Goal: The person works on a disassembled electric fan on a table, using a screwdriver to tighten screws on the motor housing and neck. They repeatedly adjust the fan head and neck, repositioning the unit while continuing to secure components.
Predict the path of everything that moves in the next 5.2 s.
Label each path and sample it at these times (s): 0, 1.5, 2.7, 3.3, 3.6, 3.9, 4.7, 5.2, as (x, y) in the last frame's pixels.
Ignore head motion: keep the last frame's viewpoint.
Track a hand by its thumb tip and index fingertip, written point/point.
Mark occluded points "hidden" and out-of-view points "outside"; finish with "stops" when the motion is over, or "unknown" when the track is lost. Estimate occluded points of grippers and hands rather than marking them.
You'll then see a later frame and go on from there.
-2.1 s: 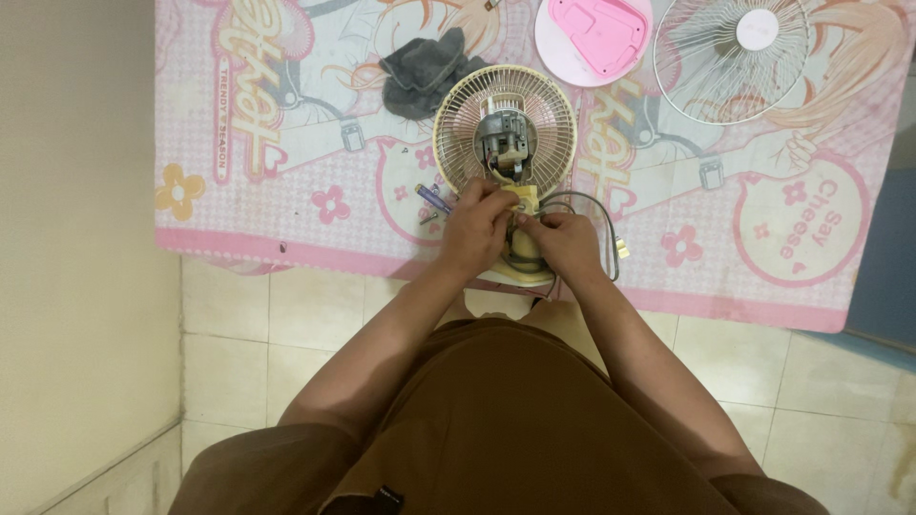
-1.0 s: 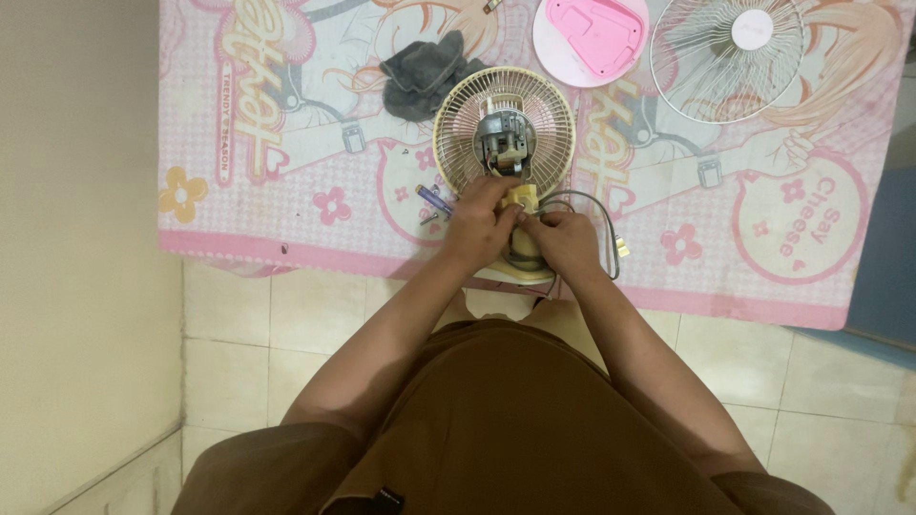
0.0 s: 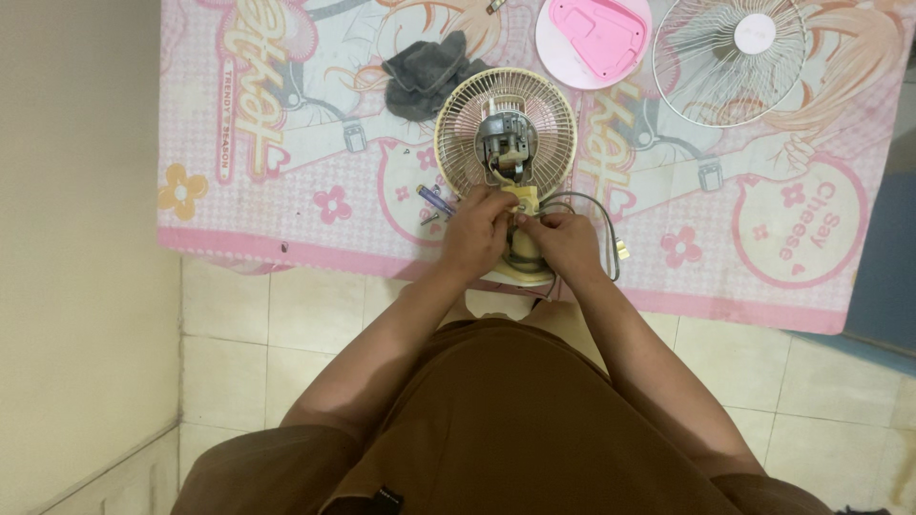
left hand: (506, 212)/(513, 201) (520, 208)/(504, 203) (510, 212)/(492, 198) (520, 213)/(514, 202) (519, 219)/(517, 205) (512, 220)/(527, 204) (503, 199)/(504, 212) (514, 199)/(505, 211)

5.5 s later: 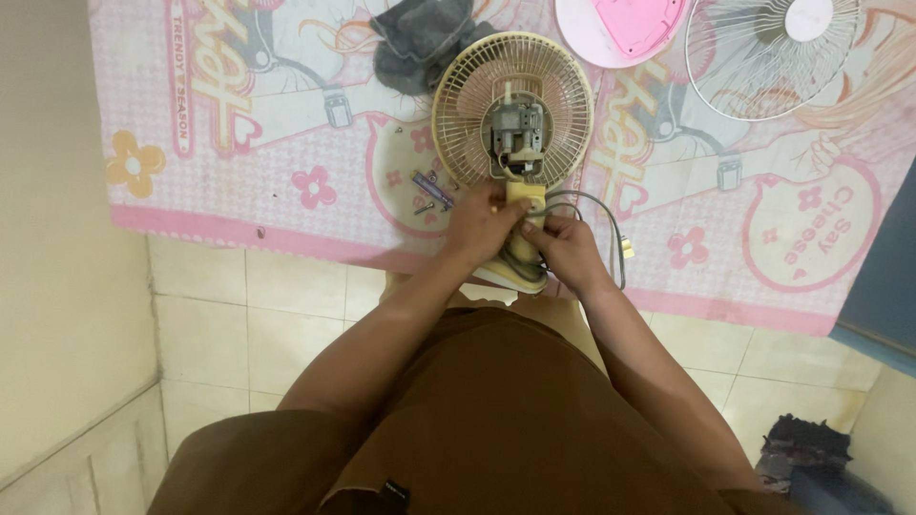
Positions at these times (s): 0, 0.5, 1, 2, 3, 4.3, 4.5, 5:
small yellow screwdriver: hidden (497, 220) (453, 189) hidden hidden hidden hidden (447, 182)
left hand: (526, 204)/(510, 199) (528, 228)/(502, 204) (479, 181)/(456, 176) (473, 120)/(463, 92) (475, 136)/(468, 108) (457, 148)/(444, 138) (454, 151)/(452, 145) (445, 182)/(459, 168)
right hand: (526, 227)/(527, 240) (536, 215)/(528, 229) (531, 227)/(523, 230) (533, 218)/(526, 219) (539, 208)/(530, 214) (537, 201)/(532, 211) stops

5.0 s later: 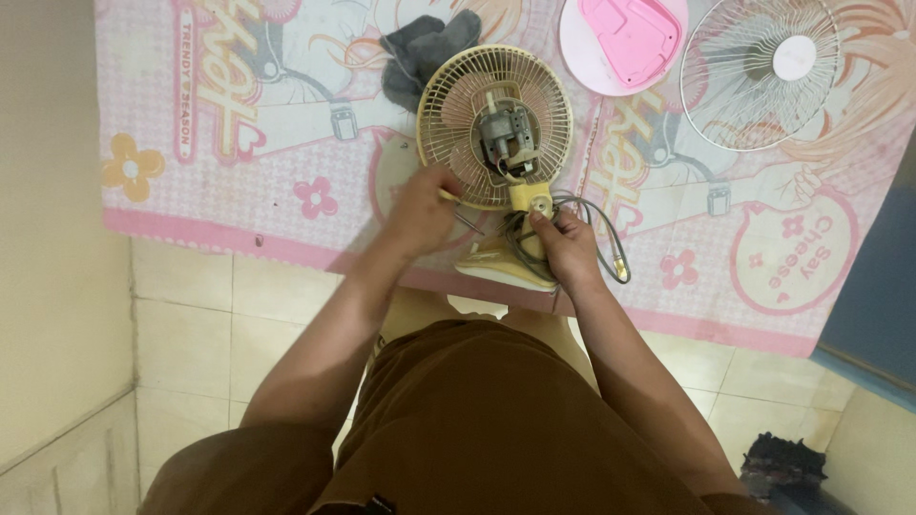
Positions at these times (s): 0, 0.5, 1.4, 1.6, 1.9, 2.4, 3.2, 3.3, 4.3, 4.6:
small yellow screwdriver: (449, 196) (524, 196) hidden hidden hidden hidden hidden hidden hidden hidden
left hand: (448, 197)/(462, 183) (525, 203)/(532, 181) (529, 215)/(545, 201) (524, 216)/(546, 209) (537, 224)/(542, 205) (526, 209)/(525, 190) (522, 212)/(509, 206) (521, 212)/(521, 194) (523, 221)/(522, 202) (516, 212)/(507, 202)

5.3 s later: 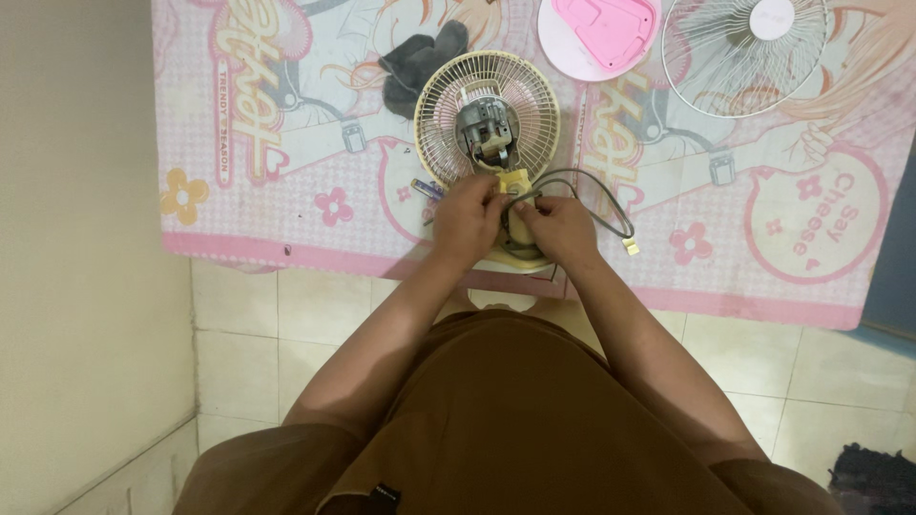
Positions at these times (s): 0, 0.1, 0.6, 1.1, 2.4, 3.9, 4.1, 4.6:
left hand: (505, 196)/(498, 183) (500, 198)/(502, 187) (509, 198)/(508, 188) (511, 194)/(497, 193) (496, 198)/(503, 180) (493, 194)/(498, 175) (493, 194)/(474, 168) (497, 196)/(497, 176)
right hand: (519, 205)/(527, 215) (518, 205)/(527, 214) (519, 207)/(527, 214) (533, 186)/(534, 223) (515, 206)/(522, 220) stops

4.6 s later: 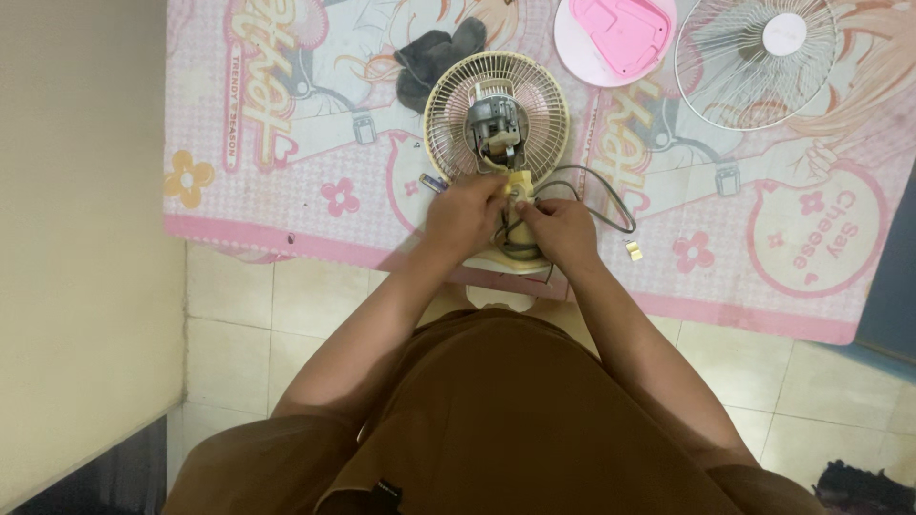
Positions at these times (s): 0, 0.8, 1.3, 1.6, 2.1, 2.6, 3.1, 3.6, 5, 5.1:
left hand: (504, 199)/(505, 179) (515, 210)/(502, 180) (510, 196)/(481, 184) (524, 208)/(501, 160) (511, 198)/(513, 185) (504, 191)/(497, 188) (511, 192)/(514, 181) (512, 200)/(503, 170) (510, 212)/(523, 197) (505, 202)/(512, 186)

